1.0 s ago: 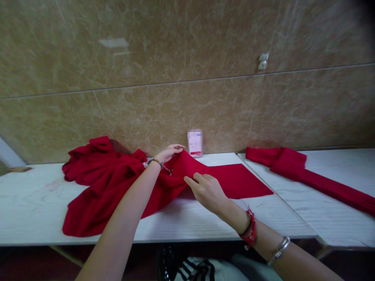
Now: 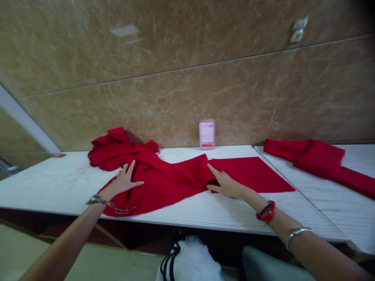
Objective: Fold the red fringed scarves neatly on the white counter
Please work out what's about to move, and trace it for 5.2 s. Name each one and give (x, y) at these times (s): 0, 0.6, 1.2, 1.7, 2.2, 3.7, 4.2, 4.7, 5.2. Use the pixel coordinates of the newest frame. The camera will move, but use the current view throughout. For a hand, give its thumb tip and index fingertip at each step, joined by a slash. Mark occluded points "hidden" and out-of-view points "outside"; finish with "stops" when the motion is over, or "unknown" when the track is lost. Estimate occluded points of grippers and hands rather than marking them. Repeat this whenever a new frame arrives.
red fringed scarf: (173, 180) (174, 180) (177, 176) (176, 178) (166, 180) (168, 184) (171, 183) (167, 185) (166, 183)
left hand: (144, 179)/(136, 161) (130, 172)/(132, 155) (194, 182)/(197, 172) (149, 159)/(145, 152) (126, 167)/(127, 163) (124, 181)/(128, 168) (91, 156)/(94, 153) (114, 175)/(121, 170) (127, 191)/(135, 177)
right hand: (207, 185)/(206, 164) (213, 191)/(212, 175) (251, 174)/(243, 169) (218, 168)/(215, 159) (185, 192)/(181, 181) (187, 194)/(185, 181) (152, 190)/(148, 182) (164, 175)/(157, 172) (182, 193)/(176, 181)

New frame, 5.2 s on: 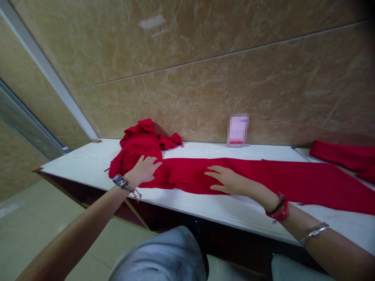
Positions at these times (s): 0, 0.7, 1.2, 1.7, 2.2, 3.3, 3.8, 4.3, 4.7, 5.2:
red fringed scarf: (193, 175) (200, 172) (203, 169) (204, 170) (204, 172) (202, 173) stops
left hand: (156, 178)/(163, 165) (215, 188)/(220, 176) (207, 176)/(211, 177) (205, 179)/(210, 182) (203, 184)/(207, 189) (204, 187)/(212, 187) (202, 185)/(215, 186) (201, 189)/(209, 194) (223, 182)/(225, 179) (226, 186)/(226, 173)
right hand: (210, 187)/(204, 175) (255, 197)/(244, 179) (259, 195)/(250, 188) (263, 189)/(257, 189) (265, 193)/(260, 196) (260, 194)/(253, 196) (260, 194)/(257, 196) (262, 196)/(260, 199) (259, 201)/(245, 190) (279, 182)/(271, 165)

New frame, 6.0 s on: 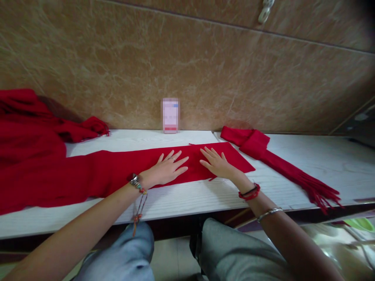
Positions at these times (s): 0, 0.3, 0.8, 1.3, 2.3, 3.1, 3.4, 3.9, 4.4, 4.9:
left hand: (187, 169)/(189, 158) (184, 163)/(184, 153) (171, 161)/(171, 151) (161, 159)/(160, 151) (157, 158)/(160, 150) (162, 160)/(164, 151) (163, 160)/(165, 151) (168, 159)/(170, 153) (176, 173)/(178, 161) (161, 167)/(157, 155)
right hand: (201, 162)/(199, 151) (208, 162)/(206, 154) (208, 165)/(206, 160) (163, 161)/(161, 152) (196, 157)/(192, 149) (213, 164)/(209, 156) (232, 159)/(232, 151) (183, 165)/(184, 156) (199, 164)/(195, 158) (199, 162)/(195, 157)

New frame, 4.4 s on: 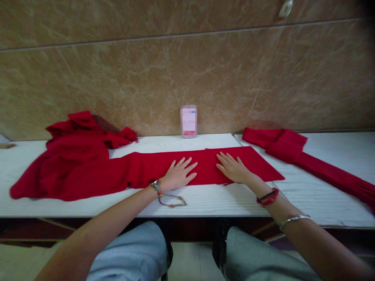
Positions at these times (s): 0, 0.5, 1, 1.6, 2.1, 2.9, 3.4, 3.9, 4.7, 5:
left hand: (196, 174)/(197, 164) (182, 168)/(178, 158) (184, 169)/(181, 160) (184, 163)/(180, 152) (144, 160)/(143, 154) (108, 196)/(116, 185) (116, 193)/(125, 183) (120, 185)/(132, 178) (111, 191)/(130, 184) (109, 190)/(125, 182)
right hand: (219, 166)/(215, 160) (218, 165)/(214, 160) (220, 165)/(216, 157) (220, 165)/(216, 156) (221, 165)/(217, 157) (194, 180)/(189, 169) (157, 191)/(148, 182) (159, 182)/(155, 183) (162, 188)/(147, 189) (165, 186)/(148, 188)

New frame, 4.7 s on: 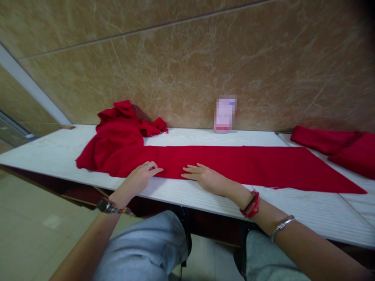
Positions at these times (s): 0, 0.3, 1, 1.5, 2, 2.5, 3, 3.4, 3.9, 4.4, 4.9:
left hand: (147, 174)/(162, 170) (146, 172)/(158, 167) (165, 167)/(165, 160) (168, 164)/(170, 159) (163, 158)/(163, 153) (164, 155)/(162, 152) (178, 156)/(178, 148) (170, 164)/(175, 155) (144, 172)/(155, 168) (146, 169)/(154, 169) (142, 176)/(159, 172)
right hand: (195, 179)/(180, 178) (198, 178)/(181, 177) (195, 180)/(181, 180) (194, 179)/(181, 179) (194, 179)/(181, 178) (194, 179)/(180, 178) (193, 179)/(189, 165) (194, 176)/(189, 168) (172, 176)/(171, 177) (172, 173)/(168, 174) (173, 179)/(163, 177)

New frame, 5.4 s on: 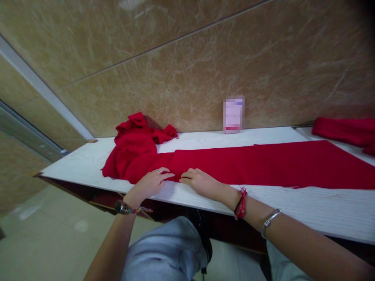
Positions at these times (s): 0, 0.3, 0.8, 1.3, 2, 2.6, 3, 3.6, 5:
left hand: (164, 179)/(175, 175) (167, 173)/(169, 170) (173, 167)/(177, 163) (175, 160)/(179, 155) (181, 161)/(187, 157) (177, 158)/(178, 152) (182, 163)/(179, 154) (186, 167)/(176, 154) (186, 157)/(184, 150)
right hand: (187, 184)/(179, 182) (189, 181)/(179, 180) (189, 181)/(178, 179) (189, 181)/(179, 179) (189, 180)/(178, 179) (189, 180)/(179, 179) (190, 173)/(183, 170) (194, 160)/(188, 155) (300, 148)/(291, 144)

